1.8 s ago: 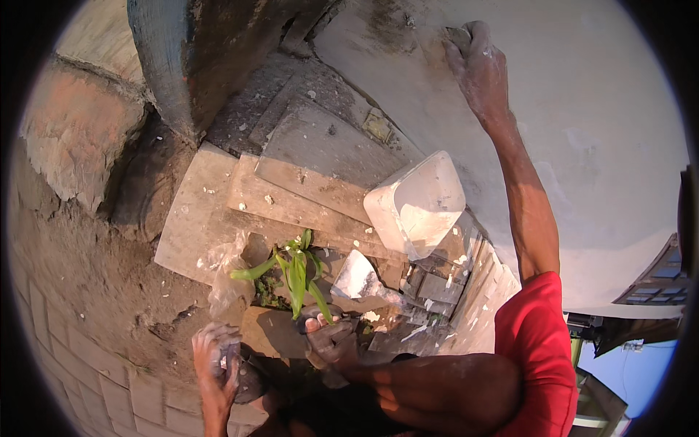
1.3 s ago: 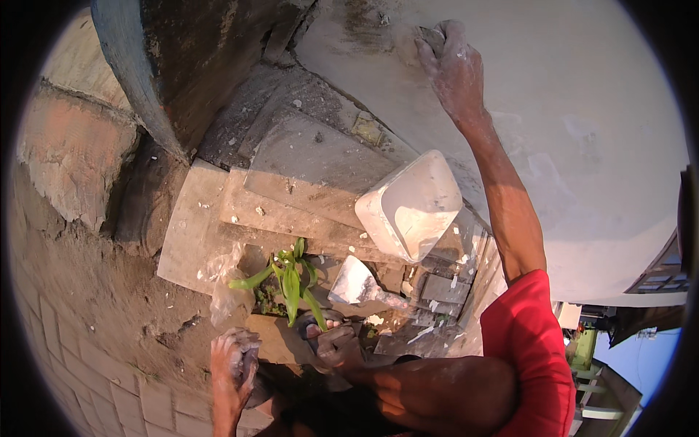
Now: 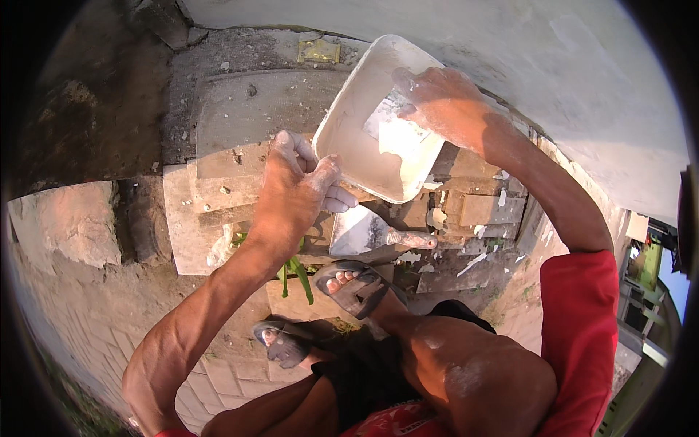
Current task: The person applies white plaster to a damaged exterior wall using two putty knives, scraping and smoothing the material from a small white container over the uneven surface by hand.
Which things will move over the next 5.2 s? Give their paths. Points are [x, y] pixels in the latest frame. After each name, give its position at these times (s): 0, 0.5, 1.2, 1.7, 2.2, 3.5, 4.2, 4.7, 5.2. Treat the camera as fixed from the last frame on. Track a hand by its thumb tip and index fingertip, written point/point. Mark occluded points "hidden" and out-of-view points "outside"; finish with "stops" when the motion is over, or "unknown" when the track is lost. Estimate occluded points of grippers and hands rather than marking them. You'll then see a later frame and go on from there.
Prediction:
flat rectangular plaster scraper: [398, 122] [410, 72] outside outside outside outside outside [285, 0] outside
left hand: [339, 149]/[319, 158] [335, 160]/[322, 161] [288, 309]/[282, 300] [269, 321]/[271, 316] [273, 321]/[275, 317] [241, 326]/[240, 319] [253, 320]/[253, 312] [253, 321]/[256, 315] [248, 319]/[250, 310]
right hand: [401, 118]/[397, 85] [412, 88]/[404, 61] outside outside outside outside outside [282, 1]/outside outside

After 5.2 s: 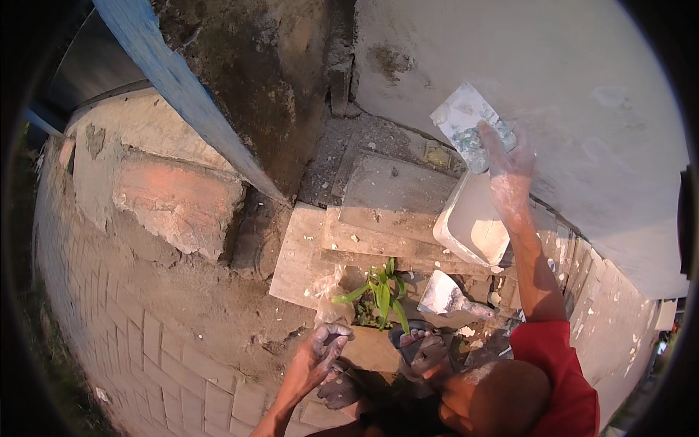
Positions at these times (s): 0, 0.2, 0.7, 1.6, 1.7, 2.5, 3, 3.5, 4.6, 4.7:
flat rectangular plaster scraper: [472, 127] [409, 168] [412, 163] [406, 156] [393, 139] [363, 65] [363, 77] [377, 20] [469, 199] [465, 201]
white plastic plaster tub: [473, 219] [473, 219] [473, 219] [473, 219] [473, 219] [473, 219] [473, 219] [473, 219] [499, 203] [495, 202]
left hand: [344, 341]/[344, 335] [365, 270]/[367, 256] [405, 193]/[402, 206] outside outside [196, 425]/[195, 405] [190, 422]/[189, 402] [190, 420]/[189, 401] [434, 229]/[443, 201] [425, 231]/[435, 204]
right hand: [485, 125]/[488, 129] [434, 178]/[428, 168] [426, 193]/[446, 168] [447, 170]/[393, 160] [434, 153]/[382, 137] [396, 65]/[368, 61] [396, 90]/[360, 73] [411, 32]/[367, 19] [466, 190]/[464, 193] [464, 188]/[462, 190]

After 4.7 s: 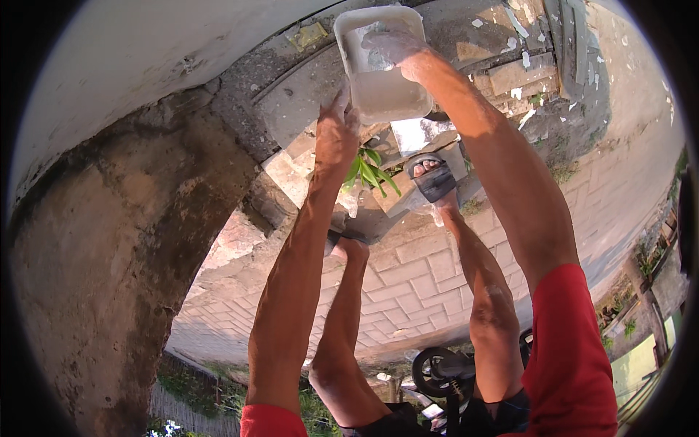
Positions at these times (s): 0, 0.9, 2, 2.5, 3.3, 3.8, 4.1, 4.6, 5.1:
flat rectangular plaster scraper: [369, 46] [243, 117] [203, 84] [153, 86] [185, 77] [196, 90] [155, 114] [154, 103] [189, 81]
white plastic plaster tub: [384, 66] [367, 77] stops
left hand: [353, 112]/[342, 80] [340, 364]/[332, 348] [322, 351]/[318, 338] [324, 348]/[320, 342] [320, 353]/[317, 340] [318, 350]/[314, 337] stops
right hand: [356, 40]/[359, 35] [245, 117]/[249, 110] [205, 80]/[204, 83] [136, 108]/[137, 99] [170, 94]/[182, 80] [197, 86]/[199, 85] [161, 124]/[156, 119] [156, 109]/[160, 107] [169, 92]/[175, 88]

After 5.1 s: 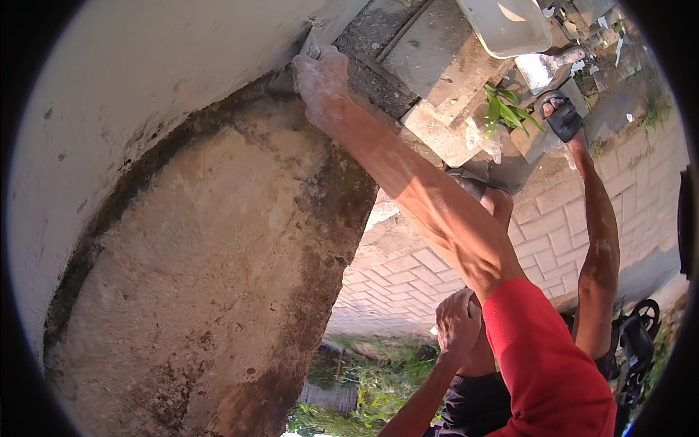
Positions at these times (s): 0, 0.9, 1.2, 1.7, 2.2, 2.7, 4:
flat rectangular plaster scraper: [310, 47] [298, 50] [235, 94] [211, 153] [583, 142] outside [539, 30]
white plastic plaster tub: [507, 23] [507, 23] [507, 23] [507, 23] [507, 23] [507, 2] hidden
right hand: [293, 59]/[296, 56] [281, 72]/[295, 44] [239, 123]/[245, 71] [230, 177]/[223, 128] [589, 148]/[581, 129] outside [534, 32]/[531, 23]

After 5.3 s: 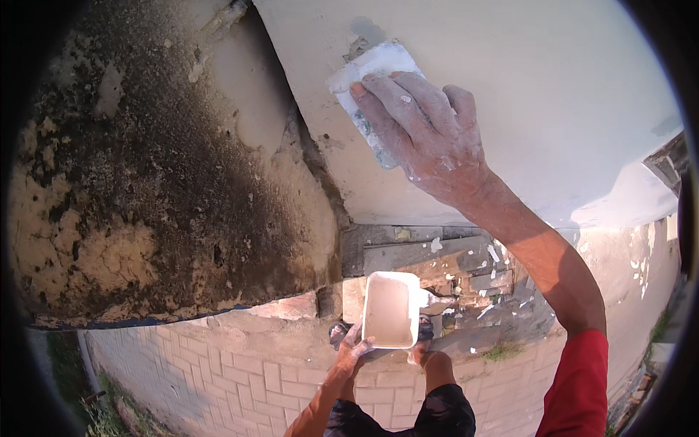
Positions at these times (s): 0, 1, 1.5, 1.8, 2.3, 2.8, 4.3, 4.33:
flat rectangular plaster scraper: [374, 96] [375, 120] [434, 126] [370, 78] [405, 61] [370, 62] [420, 61] [401, 70]
right hand: [396, 127]/[364, 91] [382, 146]/[356, 101] [446, 138]/[422, 100] [386, 107]/[363, 57] [419, 84]/[395, 46] [393, 91]/[365, 42] [425, 91]/[406, 46] [413, 96]/[391, 52]

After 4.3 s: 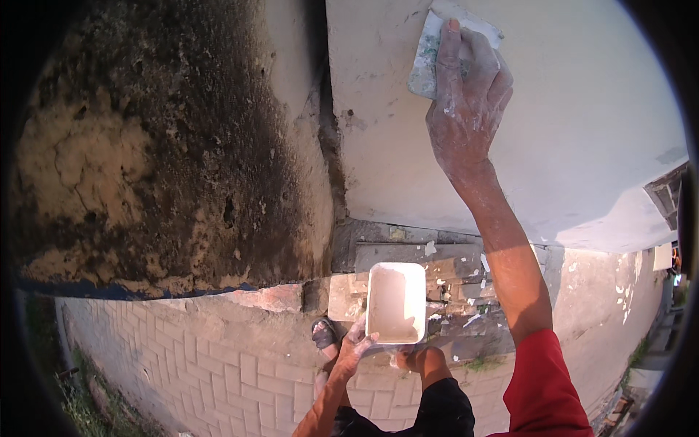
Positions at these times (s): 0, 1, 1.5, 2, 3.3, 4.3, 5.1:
flat rectangular plaster scraper: [448, 52] [393, 270] [393, 277] [439, 191] [385, 165] [384, 163] [405, 45]
white plastic plaster tub: [395, 304] [406, 254] [404, 253] [394, 282] [386, 276] [391, 274] [395, 278]
left hand: [378, 334]/[370, 313] [393, 311]/[376, 281] [395, 304]/[378, 278] [380, 314]/[370, 294] [370, 303]/[364, 285] stops
right hand: [451, 81]/[445, 31] [400, 275]/[390, 263] [402, 277]/[393, 268] [437, 202]/[422, 180] [393, 166]/[381, 154] [397, 161]/[387, 150] [427, 67]/[408, 44]

